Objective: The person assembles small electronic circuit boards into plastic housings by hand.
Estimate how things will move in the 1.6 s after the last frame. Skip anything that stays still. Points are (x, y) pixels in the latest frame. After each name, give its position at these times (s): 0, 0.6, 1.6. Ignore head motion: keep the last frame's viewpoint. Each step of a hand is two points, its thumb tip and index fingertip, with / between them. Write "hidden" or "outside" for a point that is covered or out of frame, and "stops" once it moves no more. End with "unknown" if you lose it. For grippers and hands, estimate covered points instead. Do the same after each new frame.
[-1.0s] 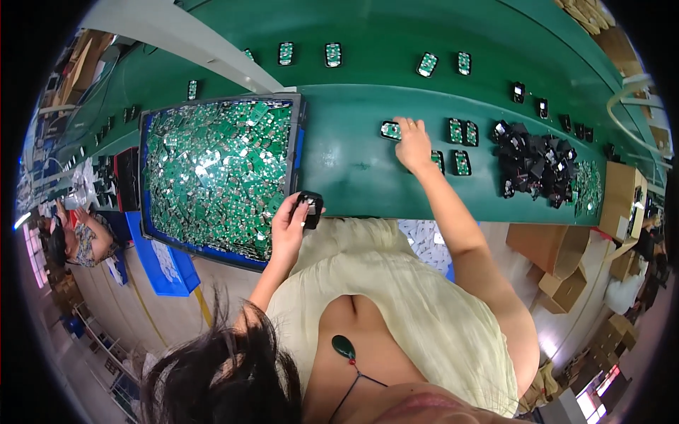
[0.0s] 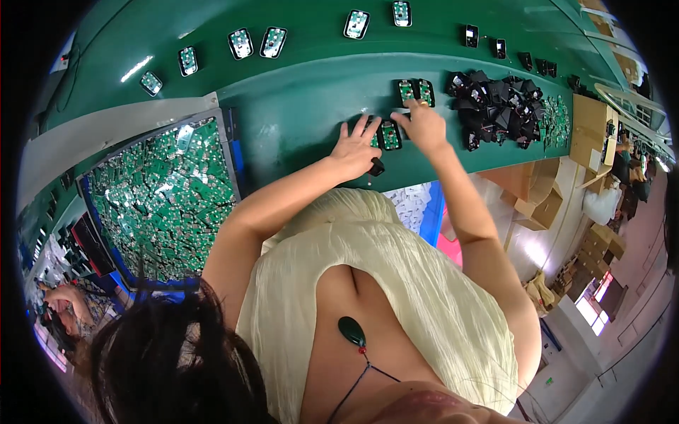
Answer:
empty black plastic housing: (376, 166) (359, 176) (324, 70)
black housing with green circuit board: (373, 136) (358, 138) (304, 40)
left hand: (370, 163)/(376, 157) (353, 167)/(365, 166) (319, 61)/(324, 54)
right hand: (394, 114)/(410, 106) (362, 139)/(362, 118) (342, 51)/(332, 48)

